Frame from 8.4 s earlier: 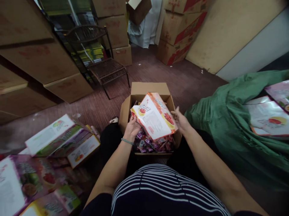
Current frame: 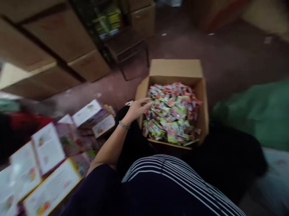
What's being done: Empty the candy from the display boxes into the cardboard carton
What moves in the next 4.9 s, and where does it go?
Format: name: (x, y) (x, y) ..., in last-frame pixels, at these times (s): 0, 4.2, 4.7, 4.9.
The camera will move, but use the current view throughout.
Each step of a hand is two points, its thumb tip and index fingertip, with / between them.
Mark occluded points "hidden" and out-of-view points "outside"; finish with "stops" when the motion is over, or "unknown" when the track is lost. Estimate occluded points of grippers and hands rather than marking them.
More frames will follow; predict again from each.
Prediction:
purple passion fruit candy box: (89, 115) (165, 107) (166, 104) (166, 93)
left hand: (148, 103)/(148, 99) (149, 93)/(150, 92) (153, 91)/(154, 90) (150, 89)/(152, 87)

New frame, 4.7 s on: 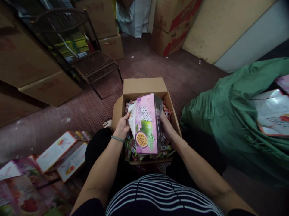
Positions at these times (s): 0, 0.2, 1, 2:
purple passion fruit candy box: (145, 123) (144, 113) (168, 104) hidden
left hand: (131, 112)/(133, 110) (128, 111)/(130, 107) (148, 129)/(141, 117) (143, 122)/(132, 110)
right hand: (160, 113)/(156, 111) (158, 126)/(158, 115) (177, 129)/(184, 115) unknown

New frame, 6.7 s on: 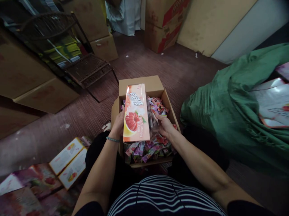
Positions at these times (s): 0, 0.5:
peach-pink pomegranate candy box: (139, 114) (131, 118)

